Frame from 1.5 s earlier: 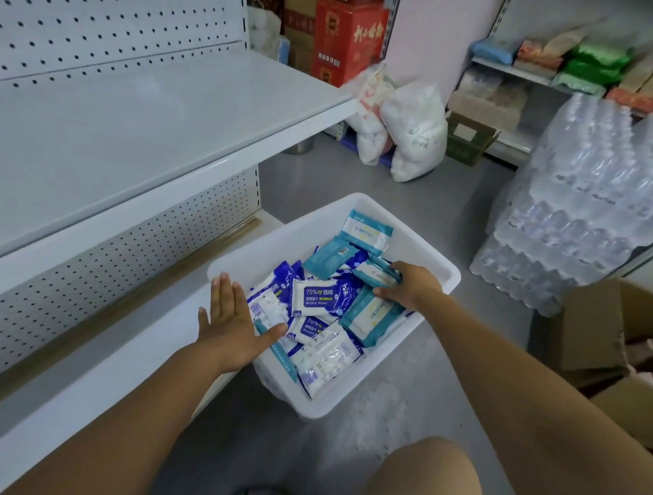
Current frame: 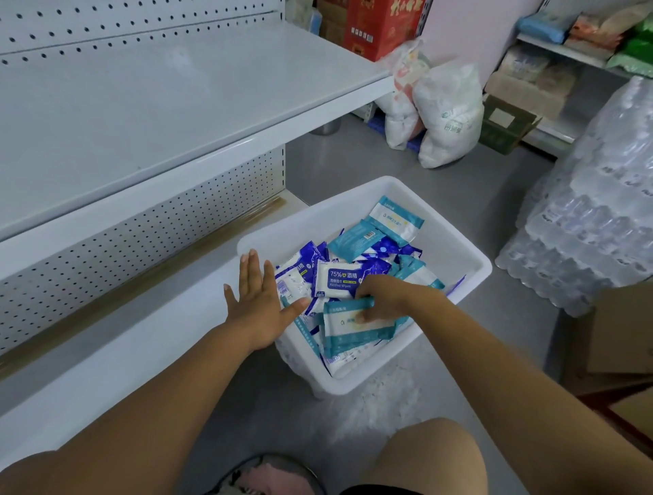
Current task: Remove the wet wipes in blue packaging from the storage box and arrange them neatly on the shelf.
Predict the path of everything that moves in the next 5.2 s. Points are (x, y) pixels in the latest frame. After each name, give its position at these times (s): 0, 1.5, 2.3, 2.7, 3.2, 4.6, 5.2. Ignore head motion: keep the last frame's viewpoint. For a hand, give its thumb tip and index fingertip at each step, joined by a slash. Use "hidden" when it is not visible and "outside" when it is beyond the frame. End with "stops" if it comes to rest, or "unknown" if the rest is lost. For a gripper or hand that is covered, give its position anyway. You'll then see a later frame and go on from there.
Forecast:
teal and white wet wipes pack: (352, 317) outside hidden hidden hidden hidden hidden
teal and white wet wipes pack: (354, 342) (46, 264) outside hidden hidden hidden hidden
left hand: (309, 302)/(267, 259) (22, 192)/(48, 186) unknown
right hand: (354, 317)/(356, 303) (83, 180)/(105, 160) outside outside outside outside outside

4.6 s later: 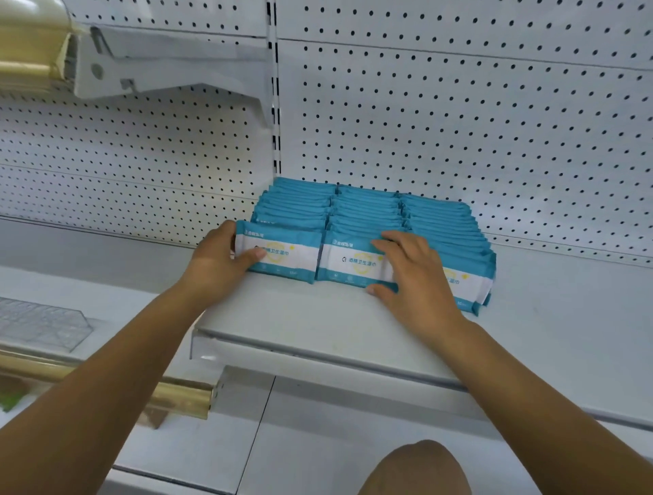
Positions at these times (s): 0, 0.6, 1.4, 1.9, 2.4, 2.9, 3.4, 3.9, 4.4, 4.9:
teal and white wet wipes pack: (280, 251) (281, 250) (263, 247) stops
left hand: (262, 249)/(249, 239) (268, 253)/(233, 218) (495, 312)/(469, 271) outside outside outside outside outside outside outside
right hand: (369, 288)/(377, 246) (376, 290)/(380, 245) (603, 345)/(616, 296) outside outside outside outside outside outside outside

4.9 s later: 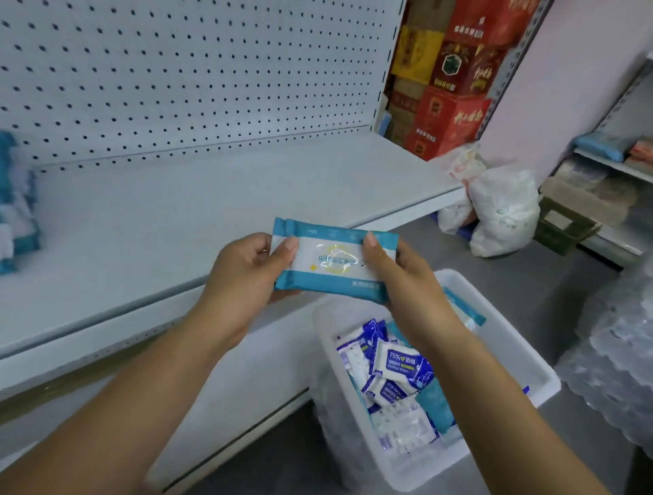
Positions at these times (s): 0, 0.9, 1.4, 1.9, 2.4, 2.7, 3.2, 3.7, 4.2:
teal and white wet wipes pack: (335, 259) (106, 230) (71, 251) (24, 239) outside outside outside outside outside
left hand: (294, 235)/(283, 264) outside outside outside outside outside outside outside outside
right hand: (365, 238)/(357, 244) (122, 205)/(145, 202) (80, 216)/(97, 214) (23, 215)/(55, 202) outside/(8, 204) outside outside outside outside

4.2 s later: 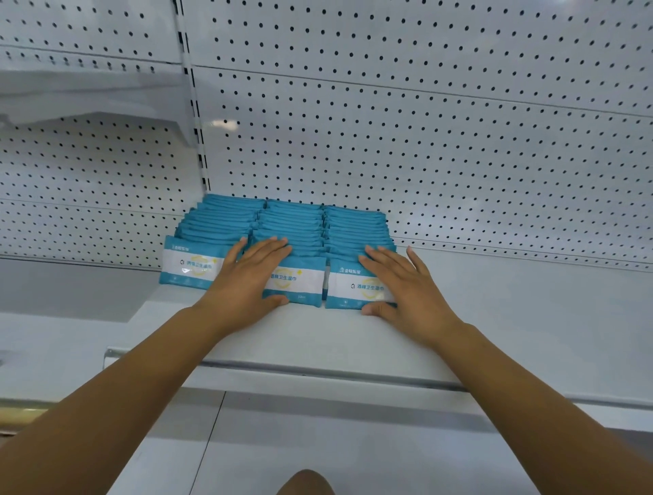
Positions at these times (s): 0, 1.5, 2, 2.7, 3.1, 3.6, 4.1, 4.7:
teal and white wet wipes pack: (357, 285) hidden hidden hidden hidden hidden hidden (385, 287)
left hand: (291, 292)/(288, 239) outside outside outside outside outside outside (642, 465)/outside
right hand: (361, 304)/(364, 253) outside outside outside outside outside outside outside

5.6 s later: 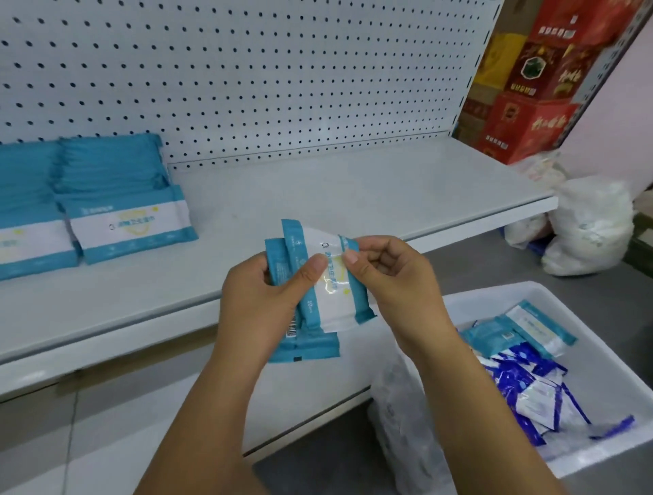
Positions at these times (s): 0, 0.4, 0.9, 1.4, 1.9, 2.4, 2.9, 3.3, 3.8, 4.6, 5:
teal and white wet wipes pack: (298, 316) (127, 304) outside outside outside outside outside outside outside outside hidden
teal and white wet wipes pack: (329, 278) (158, 245) outside outside outside outside outside outside outside outside hidden
left hand: (322, 256)/(315, 259) (169, 221)/(176, 225) outside outside outside outside outside outside outside (218, 234)/(214, 198) (423, 258)/(412, 222)
right hand: (349, 255)/(353, 248) (212, 216)/(212, 195) (39, 224)/(27, 203) (21, 258)/(0, 224) (16, 258)/outside (21, 263)/outside outside (20, 277)/outside (5, 274)/outside (281, 228)/(298, 182) (479, 263)/(500, 226)

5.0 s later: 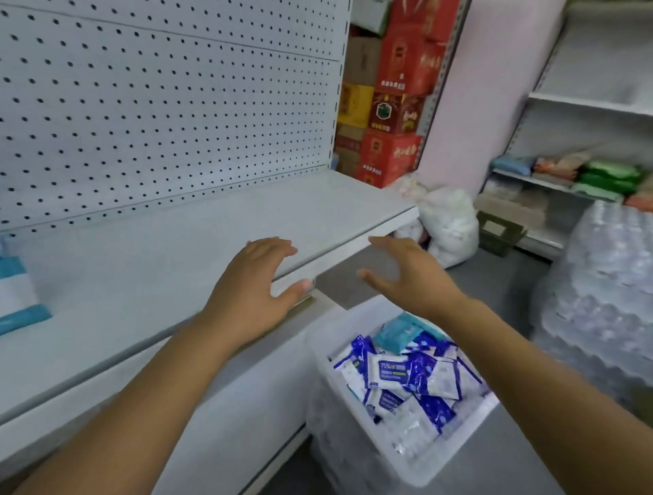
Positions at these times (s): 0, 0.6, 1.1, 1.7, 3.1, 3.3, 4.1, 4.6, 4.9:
teal and white wet wipes pack: (431, 315) (431, 315) (428, 314) (394, 329) (399, 328) (361, 332) (342, 333) (253, 265) (118, 273)
teal and white wet wipes pack: (400, 333) (400, 333) (400, 333) (400, 333) (390, 305) (349, 308) (322, 307) (220, 242) (62, 246)
teal and white wet wipes pack: hidden (364, 417) (364, 417) (364, 417) (364, 417) (364, 417) (386, 370) (329, 274) (211, 249)
left hand: (311, 278)/(297, 247) (371, 325)/(352, 301) (367, 327)/(344, 302) (363, 324)/(344, 301) (401, 330)/(388, 323) (363, 334)/(353, 330) (344, 327)/(340, 333) (246, 259)/(248, 258) (111, 256)/(102, 257)
right hand: (361, 272)/(371, 237) (439, 333)/(447, 323) (437, 319)/(441, 323) (413, 320)/(412, 322) (413, 311)/(412, 307) (388, 340)/(387, 332) (398, 336)/(386, 347) (335, 249)/(325, 257) (218, 219)/(205, 228)

